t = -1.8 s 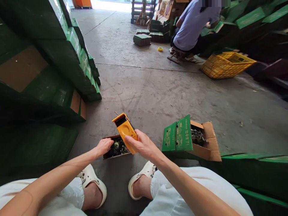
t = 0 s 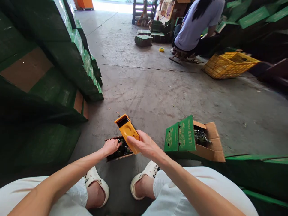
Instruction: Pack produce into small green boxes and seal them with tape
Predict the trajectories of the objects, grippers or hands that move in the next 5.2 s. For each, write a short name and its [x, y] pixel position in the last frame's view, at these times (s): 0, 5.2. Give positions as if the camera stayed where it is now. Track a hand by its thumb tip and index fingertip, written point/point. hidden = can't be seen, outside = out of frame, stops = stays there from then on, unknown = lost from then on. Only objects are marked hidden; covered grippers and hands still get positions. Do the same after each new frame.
yellow tape dispenser: [128, 131] [136, 127]
left hand: [121, 143]/[116, 145] [113, 145]/[109, 140]
right hand: [128, 136]/[131, 139] [139, 133]/[142, 132]

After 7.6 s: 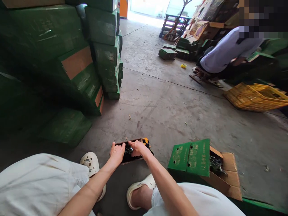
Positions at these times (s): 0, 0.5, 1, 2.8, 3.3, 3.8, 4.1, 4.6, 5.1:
plastic-wrapped green produce: [128, 149] [134, 148] hidden [124, 155] [128, 150] [128, 150] [126, 150] stops

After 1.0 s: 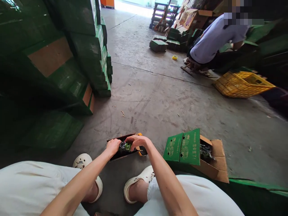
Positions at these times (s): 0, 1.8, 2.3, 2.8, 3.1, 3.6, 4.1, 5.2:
small green cardboard box: [124, 147] [122, 153] [124, 146] [122, 145] [123, 145] [122, 144] [122, 145] [123, 142]
plastic-wrapped green produce: hidden [119, 153] [123, 146] [123, 146] [121, 147] [120, 144] [120, 145] [128, 140]
left hand: [118, 144]/[121, 146] [106, 149]/[108, 147] [114, 145]/[108, 138] [113, 143]/[113, 135] [113, 143]/[114, 135] [113, 145]/[110, 134] [115, 145]/[112, 134] [116, 147]/[116, 149]

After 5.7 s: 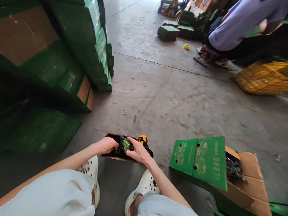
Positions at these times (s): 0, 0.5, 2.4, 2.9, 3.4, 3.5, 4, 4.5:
plastic-wrapped green produce: [126, 144] [122, 148] [119, 147] stops
right hand: [127, 151]/[124, 139] [124, 155]/[123, 142] [127, 145]/[125, 144] [125, 143]/[122, 142] [125, 144]/[124, 144] [125, 145]/[124, 143] [126, 141]/[125, 143] [127, 146]/[125, 144]

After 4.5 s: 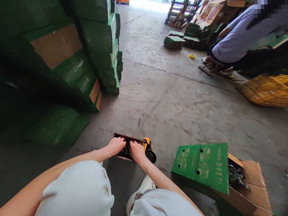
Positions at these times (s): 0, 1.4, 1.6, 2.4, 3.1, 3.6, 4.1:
left hand: [122, 146]/[124, 145] [121, 146]/[118, 135] [121, 145]/[118, 136] [116, 149]/[116, 131] [117, 152]/[124, 139] [121, 157]/[129, 142] [121, 157]/[130, 143]

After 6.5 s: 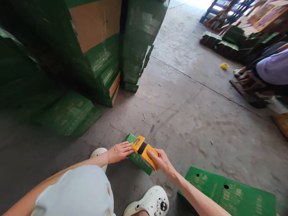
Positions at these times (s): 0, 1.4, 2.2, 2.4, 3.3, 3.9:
yellow tape dispenser: [145, 152] [140, 152] [139, 151] [141, 154] [138, 152] [138, 153]
left hand: [128, 157]/[134, 152] [132, 142]/[131, 144] [130, 141]/[128, 142] [122, 135]/[120, 136] [118, 133]/[116, 134] [121, 141]/[123, 137]
right hand: [146, 151]/[149, 159] [141, 151]/[147, 159] [139, 151]/[143, 158] [142, 154]/[147, 161] [137, 149]/[148, 157] [139, 150]/[147, 158]

